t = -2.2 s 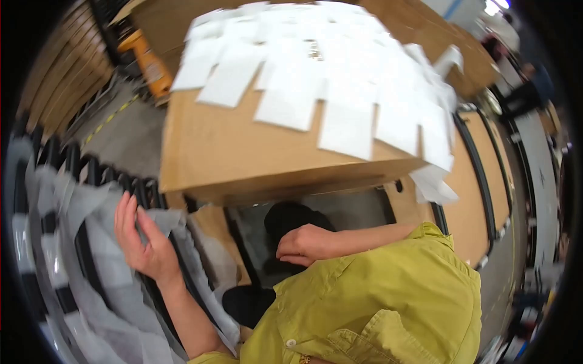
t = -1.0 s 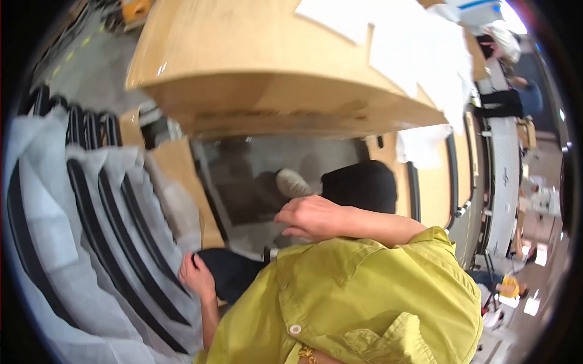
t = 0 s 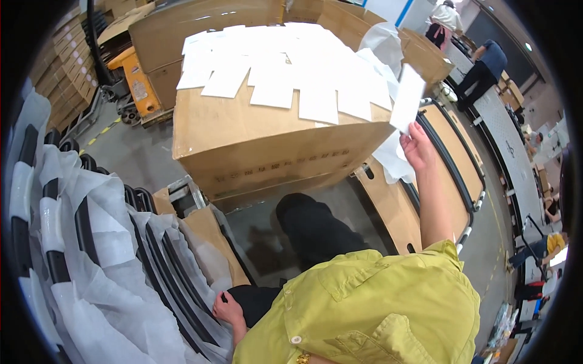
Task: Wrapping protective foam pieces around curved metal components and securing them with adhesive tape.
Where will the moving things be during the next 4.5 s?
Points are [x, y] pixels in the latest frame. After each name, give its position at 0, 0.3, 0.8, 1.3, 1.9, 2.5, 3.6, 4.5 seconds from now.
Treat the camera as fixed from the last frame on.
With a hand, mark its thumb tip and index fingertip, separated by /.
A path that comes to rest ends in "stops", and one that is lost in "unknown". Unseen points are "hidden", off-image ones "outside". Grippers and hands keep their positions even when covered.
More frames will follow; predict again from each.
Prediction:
white foam rectangle with tape: [407, 98] [238, 193] [233, 296] [220, 281] [179, 300] [146, 310] [134, 318] [113, 316]
left hand: [225, 294]/[221, 294] [255, 254]/[226, 243] [233, 311]/[223, 307] [119, 323]/[100, 299] [119, 339]/[100, 347] [129, 349]/[111, 334] [107, 336]/[100, 342] [123, 332]/[104, 328]
right hand: [410, 125]/[408, 120] [264, 214]/[262, 209] [238, 273]/[219, 273] [221, 263]/[219, 263] [174, 279]/[173, 280] [140, 293]/[138, 294] [153, 313]/[152, 311] [129, 325]/[140, 326]

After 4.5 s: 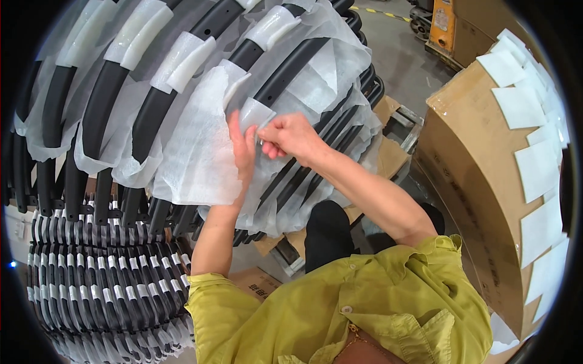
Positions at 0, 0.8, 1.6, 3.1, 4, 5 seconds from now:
white foam rectangle with tape: hidden [545, 290] [545, 290] [545, 290] [547, 282] [462, 230]
left hand: [249, 130]/[240, 113] [246, 109]/[229, 113] [231, 111]/[227, 114] unknown
right hand: [259, 133]/[264, 143] [296, 140]/[311, 154] unknown

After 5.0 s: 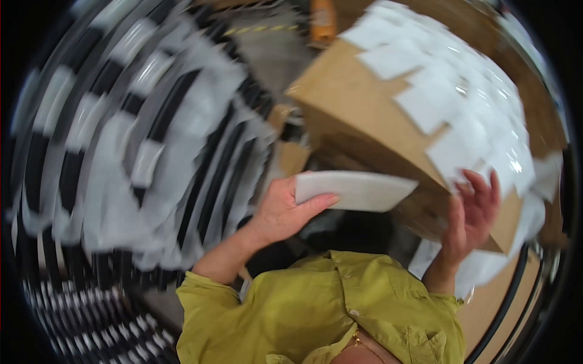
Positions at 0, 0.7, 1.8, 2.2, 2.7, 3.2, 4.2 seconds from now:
white foam rectangle with tape: [355, 191] [201, 132] [175, 111] [174, 105] [161, 109] stops
left hand: [333, 200]/[332, 186] [157, 109]/[158, 114] [161, 112]/[157, 109] [172, 110]/[162, 103] [168, 110]/[159, 107] [150, 100]/[148, 108] [140, 123]/[137, 107]
right hand: [455, 196]/[493, 170] [213, 127]/[214, 127] [185, 118]/[188, 120] [186, 112]/[192, 118] [157, 94]/[165, 107] [283, 189]/[302, 180] [510, 175]/[521, 165]

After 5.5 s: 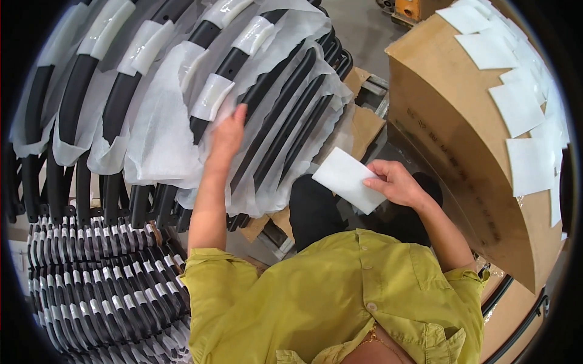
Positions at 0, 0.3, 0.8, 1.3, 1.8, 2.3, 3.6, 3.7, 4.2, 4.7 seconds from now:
white foam rectangle with tape: [350, 179] [307, 151] [250, 132] [262, 143] [240, 129] [234, 132] stops
left hand: [245, 107]/[228, 98] [228, 105]/[235, 112] [222, 113]/[220, 112] [242, 137]/[235, 127] [237, 147]/[234, 142] [232, 146]/[219, 135] [203, 137]/[206, 121] [204, 135]/[208, 119] [203, 141]/[208, 126] [225, 160]/[225, 137]
right hand: [366, 182]/[366, 180] [322, 148]/[323, 146] [254, 126]/[256, 124] [266, 162]/[267, 162] [247, 149]/[251, 154] [234, 146]/[242, 156] unknown

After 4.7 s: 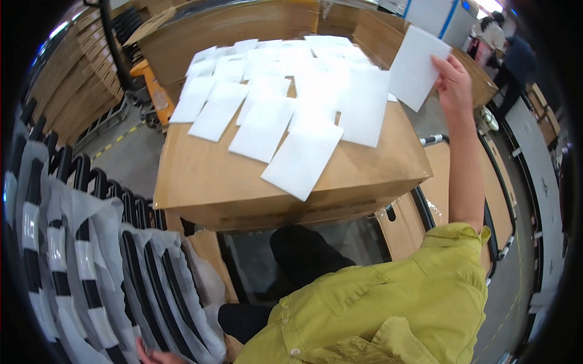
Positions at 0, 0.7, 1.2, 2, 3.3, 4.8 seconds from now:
white foam rectangle with tape: [417, 68] [257, 174] [364, 151] hidden hidden hidden
white foam rectangle with tape: [364, 107] hidden hidden hidden [221, 270] [145, 266]
left hand: [152, 355]/[136, 341] [256, 210]/[220, 193] [236, 249]/[226, 240] [224, 357]/[216, 355] [203, 283]/[201, 275] [107, 266]/[116, 267]
right hand: [436, 58]/[435, 53] [313, 136]/[312, 104] [394, 127]/[403, 104] [243, 282]/[243, 277] [199, 269]/[200, 259] [158, 256]/[156, 256]

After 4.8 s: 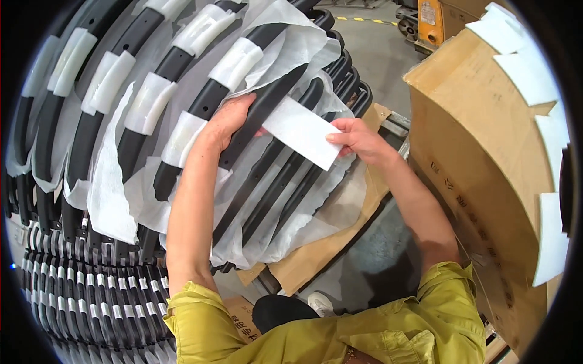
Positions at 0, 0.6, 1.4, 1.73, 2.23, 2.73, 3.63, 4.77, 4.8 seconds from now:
white foam rectangle with tape: hidden hidden hidden hidden hidden hidden [202, 229] [260, 200] [259, 200]
white foam rectangle with tape: [301, 130] [281, 122] [275, 107] [266, 108] [278, 88] [272, 95] hidden hidden hidden
left hand: [258, 94]/[268, 103] [253, 92]/[243, 90] [268, 96]/[258, 96] [268, 115]/[263, 110] [278, 92]/[269, 90] [253, 83]/[251, 82] [266, 144]/[262, 126] [232, 181]/[230, 174] [232, 182]/[229, 174]
right hand: [327, 135]/[325, 133] [294, 141]/[294, 138] [289, 121]/[297, 132] [265, 93]/[270, 104] [275, 67]/[277, 86] [426, 237]/[438, 210] [326, 158]/[326, 124] [267, 202]/[268, 197] [269, 210]/[269, 204]

